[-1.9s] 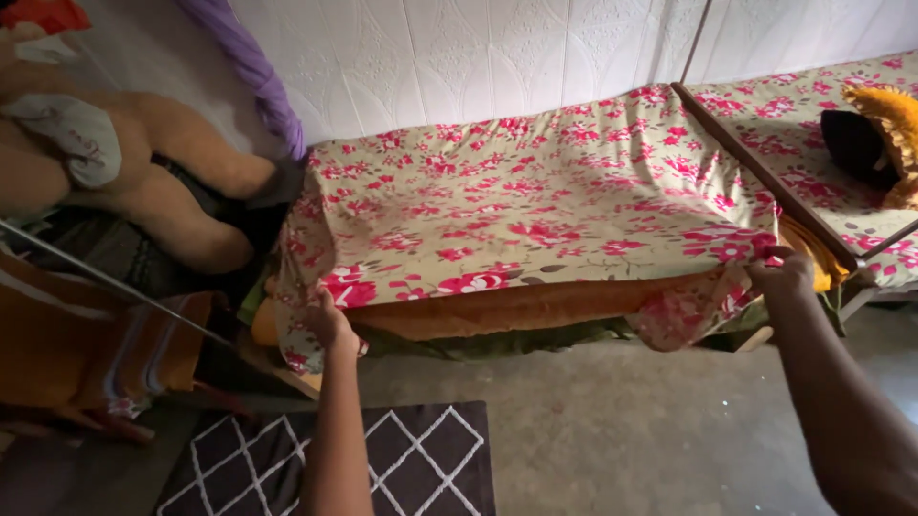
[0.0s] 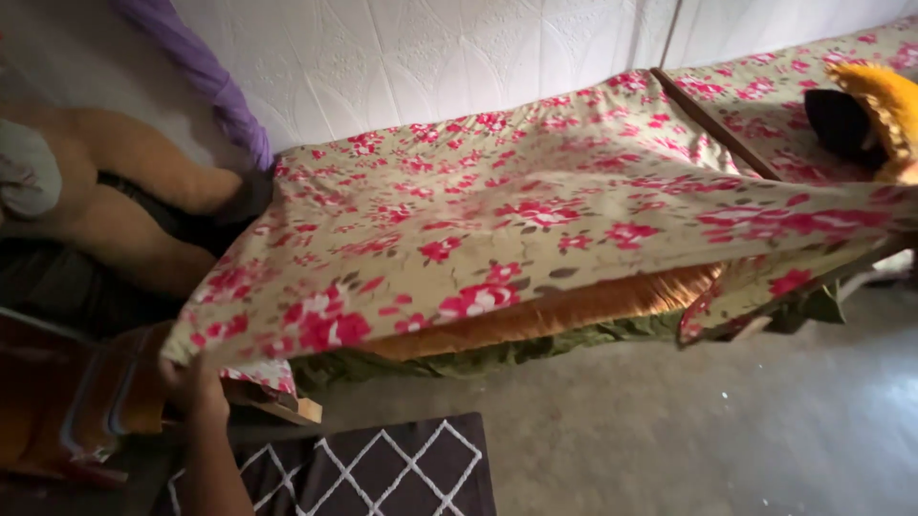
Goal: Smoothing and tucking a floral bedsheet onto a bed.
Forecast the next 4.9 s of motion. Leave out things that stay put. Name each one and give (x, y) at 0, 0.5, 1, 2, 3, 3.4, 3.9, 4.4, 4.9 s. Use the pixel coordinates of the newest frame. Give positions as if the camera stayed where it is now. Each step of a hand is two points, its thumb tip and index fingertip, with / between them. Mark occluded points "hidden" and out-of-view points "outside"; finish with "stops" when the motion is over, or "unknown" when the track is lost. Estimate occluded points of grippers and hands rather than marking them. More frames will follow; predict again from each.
beige bedsheet with pink flowers: (502, 229) (502, 264) (506, 287) (481, 252) (481, 252) (481, 252) (481, 252) (481, 252) (629, 183)
left hand: (204, 348)/(175, 340) (227, 407)/(207, 394) (254, 458)/(235, 449) (291, 464)/(264, 462) (381, 457)/(363, 437) (542, 390)/(533, 370) (700, 333)/(697, 319) (763, 269)/(764, 254) (783, 257)/(760, 255)

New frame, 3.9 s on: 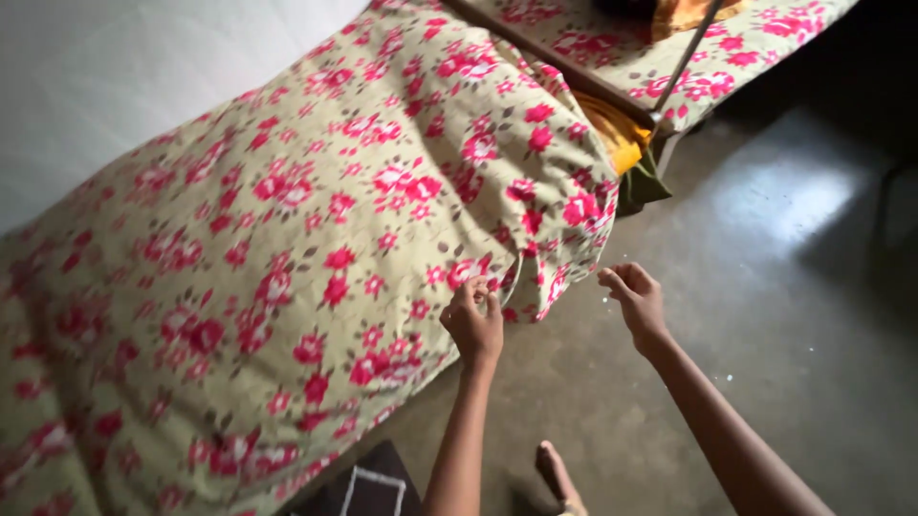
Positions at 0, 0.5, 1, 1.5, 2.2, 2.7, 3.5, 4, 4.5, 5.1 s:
beige bedsheet with pink flowers: (301, 251) (301, 251) (395, 139) (412, 135) (421, 134) (424, 131) (451, 131) (446, 137) (435, 127) (383, 135)
left hand: (488, 293)/(481, 280) (531, 192)/(527, 177) (561, 160)/(545, 164) (578, 155)/(560, 143) (544, 193)/(546, 199) (563, 168)/(558, 181) (595, 200)/(584, 188) (607, 216)/(608, 186) (555, 172)/(552, 150) (457, 153)/(447, 136)
right hand: (606, 273)/(605, 275) (618, 222)/(617, 229) (623, 185)/(623, 185) (604, 189)/(615, 178) (575, 215)/(578, 203) (582, 213)/(577, 222) (659, 158)/(654, 148) (672, 169)/(672, 168) (613, 158)/(625, 137) (483, 143)/(481, 132)

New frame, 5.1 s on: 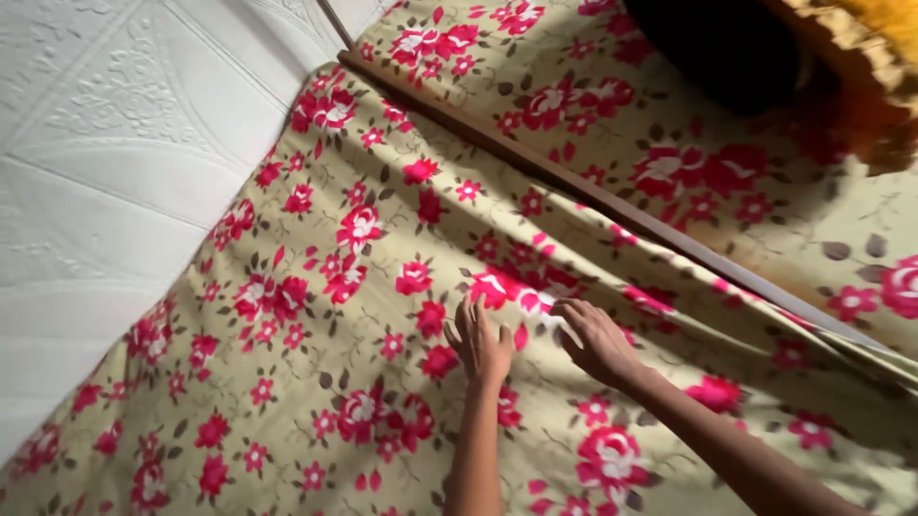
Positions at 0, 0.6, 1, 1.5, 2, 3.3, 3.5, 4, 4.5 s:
beige bedsheet with pink flowers: (373, 337) (345, 300) (363, 301) (390, 301) (445, 308) (511, 293) (506, 300) (526, 300) (522, 301)
left hand: (503, 325)/(479, 296) (458, 295)/(438, 265) (476, 305)/(439, 239) (478, 302)/(471, 237) (634, 349)/(632, 307) (763, 339)/(780, 334) (722, 360)/(744, 355) (710, 341)/(722, 295) (732, 326)/(751, 304)
right hand: (558, 335)/(549, 312) (473, 288)/(462, 265) (499, 301)/(492, 268) (554, 360)/(543, 332) (700, 366)/(697, 333) (758, 382)/(761, 380) (782, 382)/(782, 370) (792, 377)/(805, 351) (764, 366)/(755, 360)

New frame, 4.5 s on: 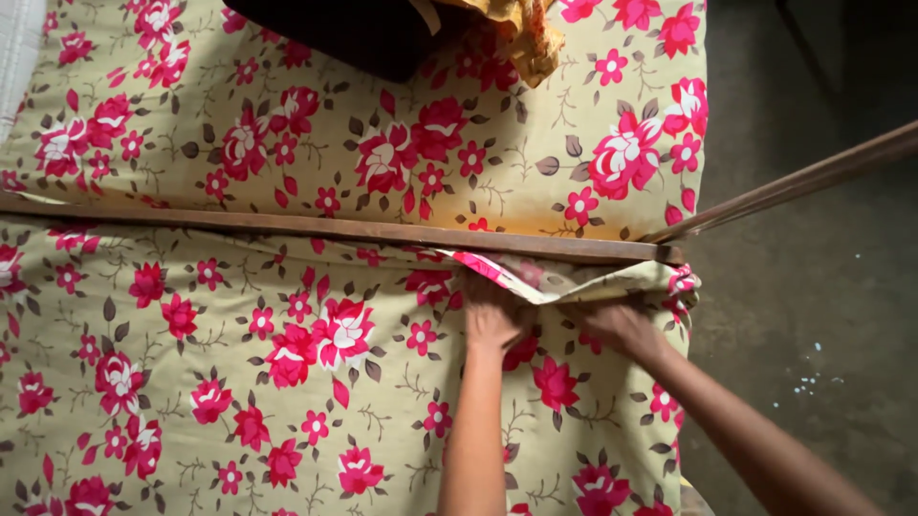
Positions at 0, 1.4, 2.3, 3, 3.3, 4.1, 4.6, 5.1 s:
beige bedsheet with pink flowers: (330, 380) (327, 378) (321, 394) (282, 432) (283, 434) (276, 422) (289, 406) (284, 384)
left hand: (526, 291)/(526, 265) (542, 305)/(481, 281) (410, 307)/(380, 301) (389, 330)/(359, 302) (394, 343)/(361, 307) (386, 336)/(367, 302) (392, 304)/(381, 300) (395, 309)/(358, 271)
right hand: (576, 307)/(573, 301) (596, 342)/(607, 339) (553, 348)/(551, 325) (399, 341)/(392, 306) (401, 357)/(399, 326) (384, 327)/(400, 298) (372, 299)/(409, 308) (408, 310)/(408, 282)

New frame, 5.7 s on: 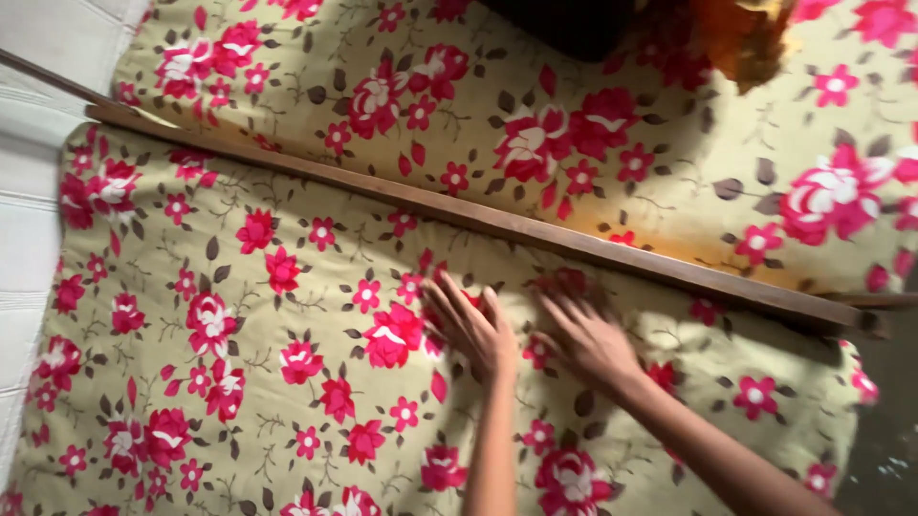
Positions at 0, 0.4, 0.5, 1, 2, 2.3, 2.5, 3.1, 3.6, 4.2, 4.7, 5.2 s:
beige bedsheet with pink flowers: (373, 358) (393, 367) (400, 376) (417, 446) outside outside outside outside outside outside outside outside
left hand: (493, 290)/(442, 272) (651, 370)/(593, 332) (655, 372)/(595, 334) (694, 401)/(635, 397) outside/(747, 489) outside/(751, 495) outside/(749, 494) outside/(744, 499) outside outside outside outside
right hand: (550, 336)/(554, 297) (684, 348)/(720, 309) (685, 346)/(718, 301) (692, 386)/(704, 329) (810, 389)/(792, 374) (787, 374)/(760, 370) (780, 359)/(750, 369) (816, 369)/(846, 393) (762, 363)/(756, 341) (670, 372)/(753, 322) (676, 392)/(685, 369) (690, 405)/(683, 383)

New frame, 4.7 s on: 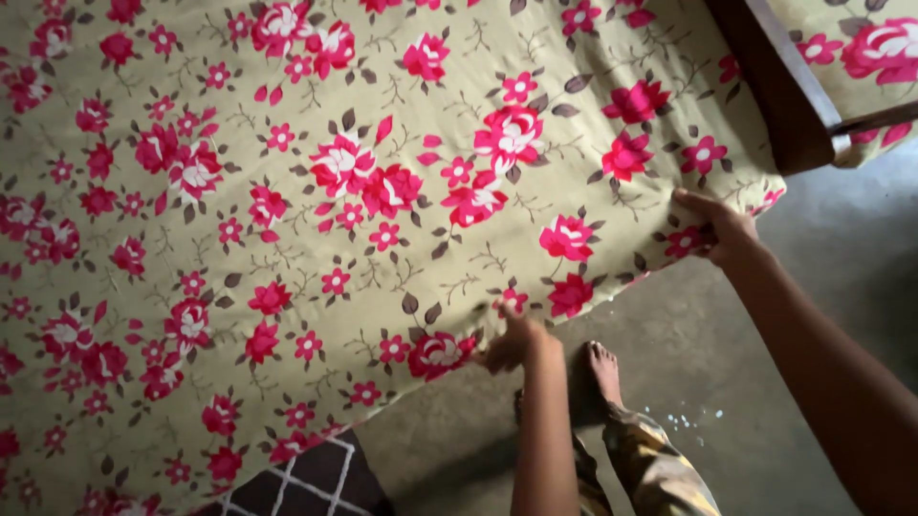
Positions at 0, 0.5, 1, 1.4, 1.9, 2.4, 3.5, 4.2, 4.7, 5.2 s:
beige bedsheet with pink flowers: (337, 208) (353, 229) (362, 237) (361, 235) (356, 235) (307, 246) (361, 207) (359, 200) (333, 190) (322, 214)
left hand: (497, 303)/(472, 359) (474, 306)/(471, 346) (484, 308)/(480, 329) (484, 299)/(484, 341) (470, 308)/(471, 312) (357, 267)/(358, 253) (471, 331)/(462, 310) (468, 327)/(425, 370) (530, 262)/(495, 235) (533, 276)/(484, 246)
right hand: (679, 197)/(693, 204) (686, 199)/(685, 205) (709, 193)/(694, 195) (707, 185)/(716, 192) (715, 186)/(709, 191) (640, 43)/(633, 40) (750, 203)/(740, 187) (724, 187)/(810, 164) (642, 168)/(667, 113) (644, 174)/(674, 120)

